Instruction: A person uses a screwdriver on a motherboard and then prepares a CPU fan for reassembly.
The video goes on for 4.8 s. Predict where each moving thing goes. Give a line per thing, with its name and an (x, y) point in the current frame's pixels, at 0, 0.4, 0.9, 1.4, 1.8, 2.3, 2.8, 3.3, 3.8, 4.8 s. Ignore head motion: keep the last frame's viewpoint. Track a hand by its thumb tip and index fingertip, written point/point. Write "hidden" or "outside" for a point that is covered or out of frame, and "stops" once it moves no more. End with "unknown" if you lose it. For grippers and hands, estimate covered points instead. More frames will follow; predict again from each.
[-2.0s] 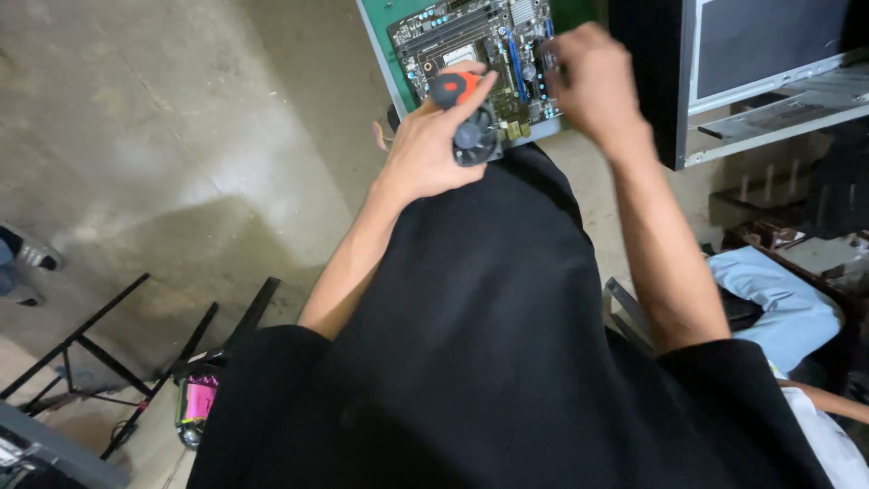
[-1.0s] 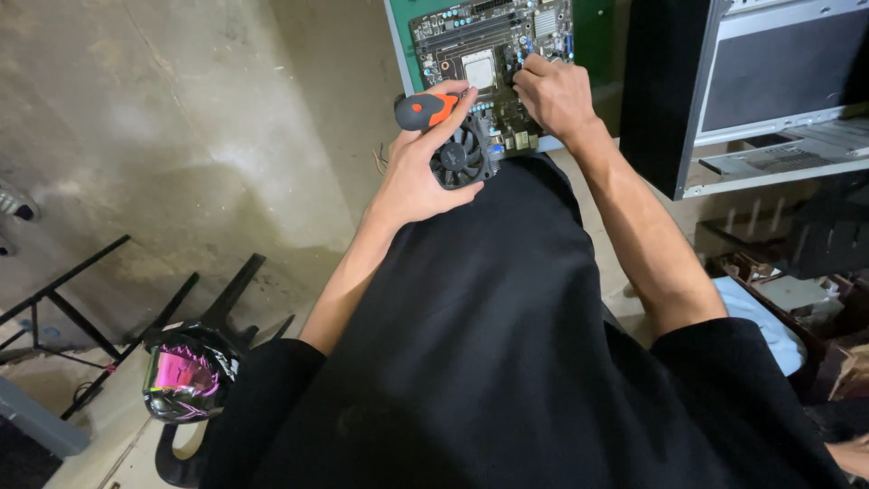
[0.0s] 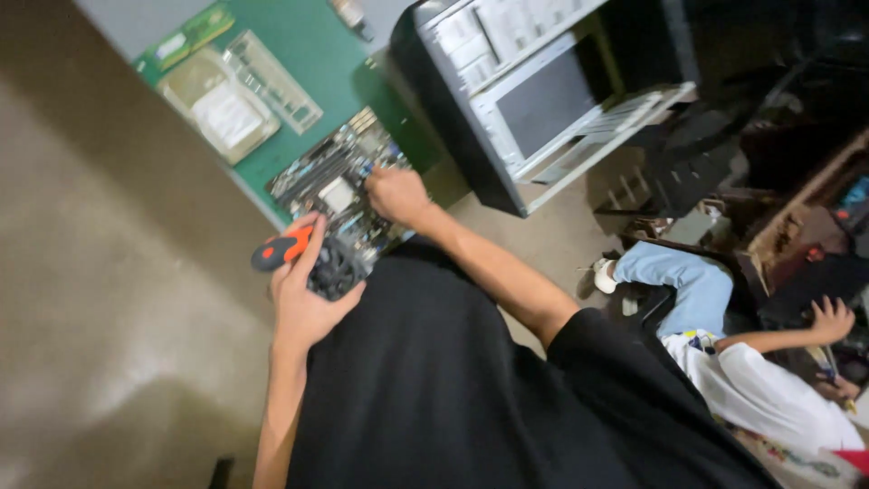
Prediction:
orange and black screwdriver: (285, 249) (291, 237) (288, 239) (288, 235) (288, 233) (285, 236) (279, 229) (277, 232) (281, 233) (315, 210)
left hand: (366, 279)/(322, 213) (365, 275)/(331, 206) (357, 279)/(330, 213) (357, 277)/(330, 211) (357, 275)/(332, 210) (352, 278)/(325, 212) (347, 273)/(318, 205) (346, 274)/(318, 208) stops

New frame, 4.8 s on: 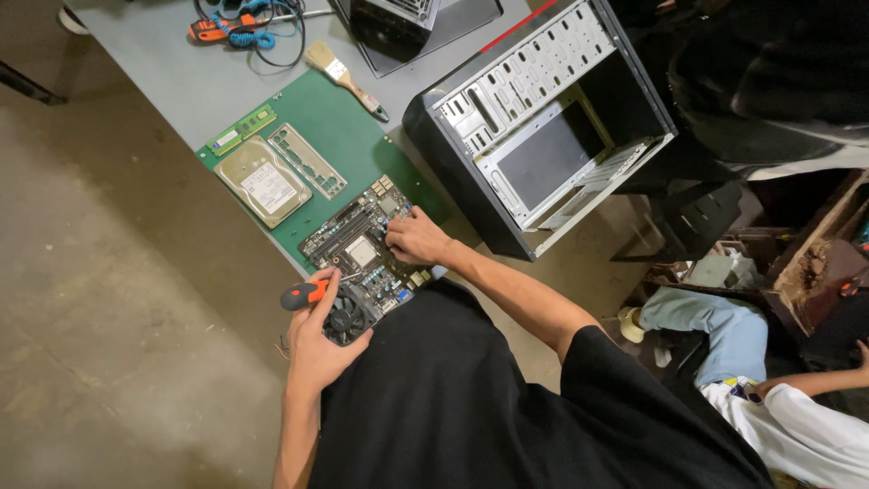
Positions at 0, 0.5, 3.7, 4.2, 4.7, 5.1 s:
orange and black screwdriver: (344, 265) (360, 253) (424, 239) (422, 245) (415, 270) (421, 251)
black CPU fan with aluminium heatsink: (346, 315) (369, 297) hidden hidden hidden hidden
left hand: (372, 329)/(339, 270) (370, 321)/(356, 286) (350, 230)/(329, 218) (393, 263)/(397, 237) (393, 246)/(397, 244) (410, 250)/(407, 247)
right hand: (390, 250)/(393, 243) (341, 280)/(332, 252) (422, 234)/(432, 226) (419, 242)/(427, 232) (404, 277)/(414, 260) (399, 270)/(400, 242)

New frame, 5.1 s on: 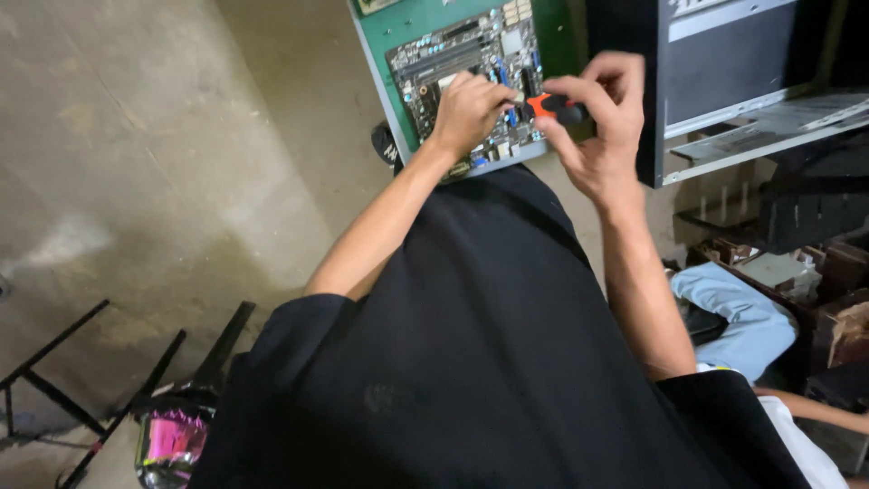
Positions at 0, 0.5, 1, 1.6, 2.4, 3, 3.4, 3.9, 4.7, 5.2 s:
orange and black screwdriver: (546, 107) (542, 100) (547, 106) (537, 104) (551, 92) (565, 75) (579, 81) (667, 104) (627, 111) (569, 52)
left hand: (518, 102)/(516, 97) (541, 108)/(533, 86) (539, 115)/(538, 98) (557, 111)/(547, 68) (554, 109)/(561, 85) (491, 112)/(486, 77) (498, 99)/(490, 87) (456, 87)/(464, 79) (381, 32)/(382, 26) (379, 35)/(379, 20)
right hand: (535, 119)/(548, 81) (532, 112)/(566, 74) (563, 115)/(549, 89) (526, 115)/(549, 79) (541, 97)/(550, 73) (549, 76)/(572, 50) (568, 81)/(576, 62) (702, 99)/(725, 89) (647, 104)/(666, 89) (578, 50)/(596, 32)

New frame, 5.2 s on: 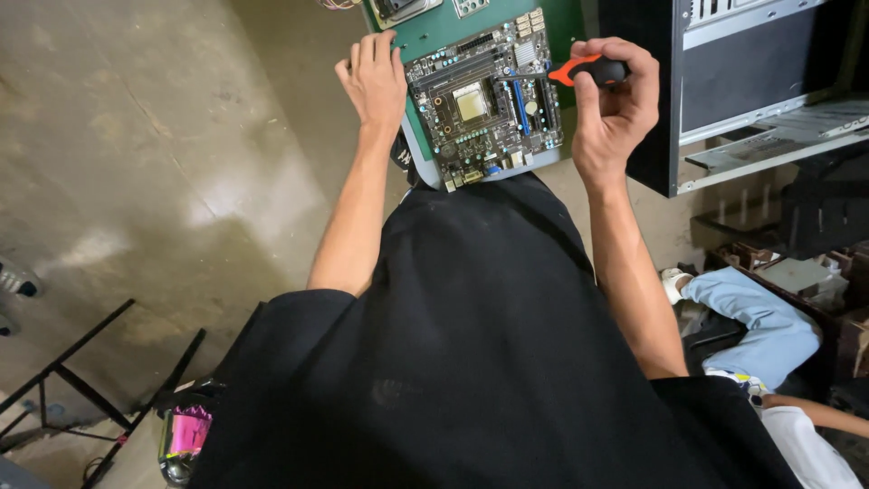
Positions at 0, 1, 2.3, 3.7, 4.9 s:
orange and black screwdriver: (577, 72) (528, 85) (538, 69) (546, 50) (541, 60)
left hand: (394, 49)/(394, 35) (533, 97)/(519, 73) (531, 67)/(537, 44) (574, 68)/(530, 48) (540, 71)/(558, 18)
right hand: (586, 70)/(603, 53) (520, 109)/(535, 41) (543, 66)/(548, 49) (545, 63)/(551, 67) (534, 72)/(552, 39)

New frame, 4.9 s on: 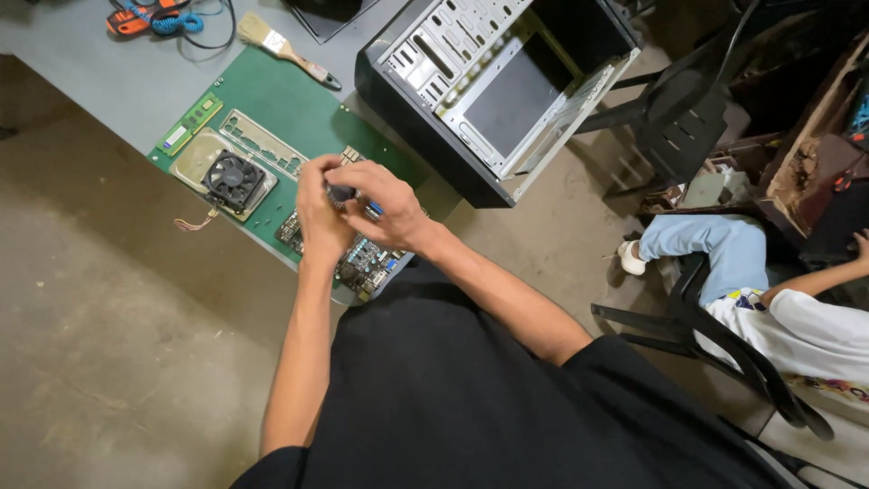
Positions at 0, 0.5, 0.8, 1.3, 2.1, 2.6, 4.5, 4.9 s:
orange and black screwdriver: (341, 192) (341, 199) (347, 189) (341, 197) (352, 189) (376, 172) (353, 29) (352, 39)
left hand: (354, 195)/(338, 163) (366, 200)/(354, 176) (362, 203)/(367, 181) (367, 201)/(346, 195) (355, 212)/(347, 210) (340, 208)/(353, 208) (294, 294)/(273, 301) (295, 268)/(271, 275)
right hand: (338, 202)/(327, 181) (345, 194)/(331, 183) (368, 199)/(329, 182) (325, 215)/(326, 191) (347, 193)/(340, 181) (377, 173)/(375, 156) (367, 49)/(366, 24) unknown

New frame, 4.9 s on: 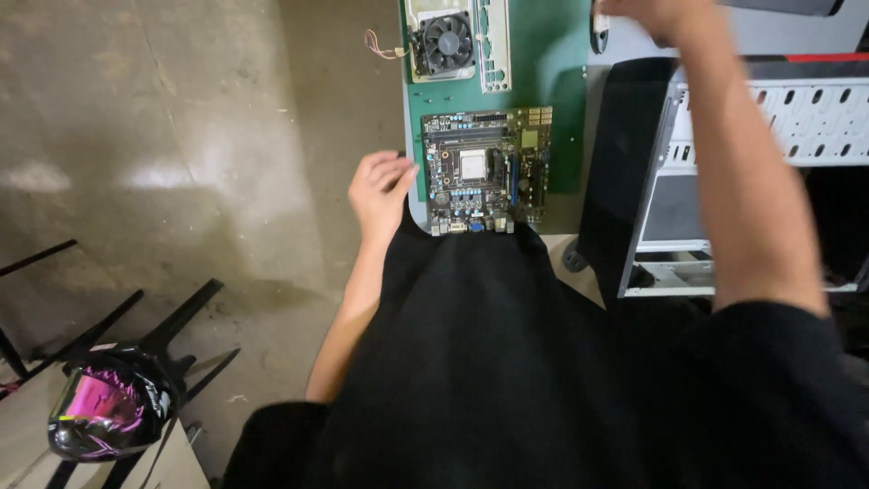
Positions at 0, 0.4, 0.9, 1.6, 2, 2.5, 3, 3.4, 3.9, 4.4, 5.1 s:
orange and black screwdriver: (658, 17) (656, 55) stops
black CPU fan with aluminium heatsink: (444, 45) (444, 45) (444, 45) (448, 55) (447, 129) (443, 280) (433, 346) (441, 399) (446, 401) (456, 399) (488, 363)
left hand: (416, 171)/(394, 157) (447, 154)/(442, 136) (407, 120)/(402, 98) (436, 85)/(436, 25) (438, 143)/(428, 92) (435, 295)/(411, 266) (419, 354)/(391, 331) (399, 389)/(388, 381) (395, 384)/(427, 311) (399, 395)/(430, 333) (429, 372)/(438, 312)

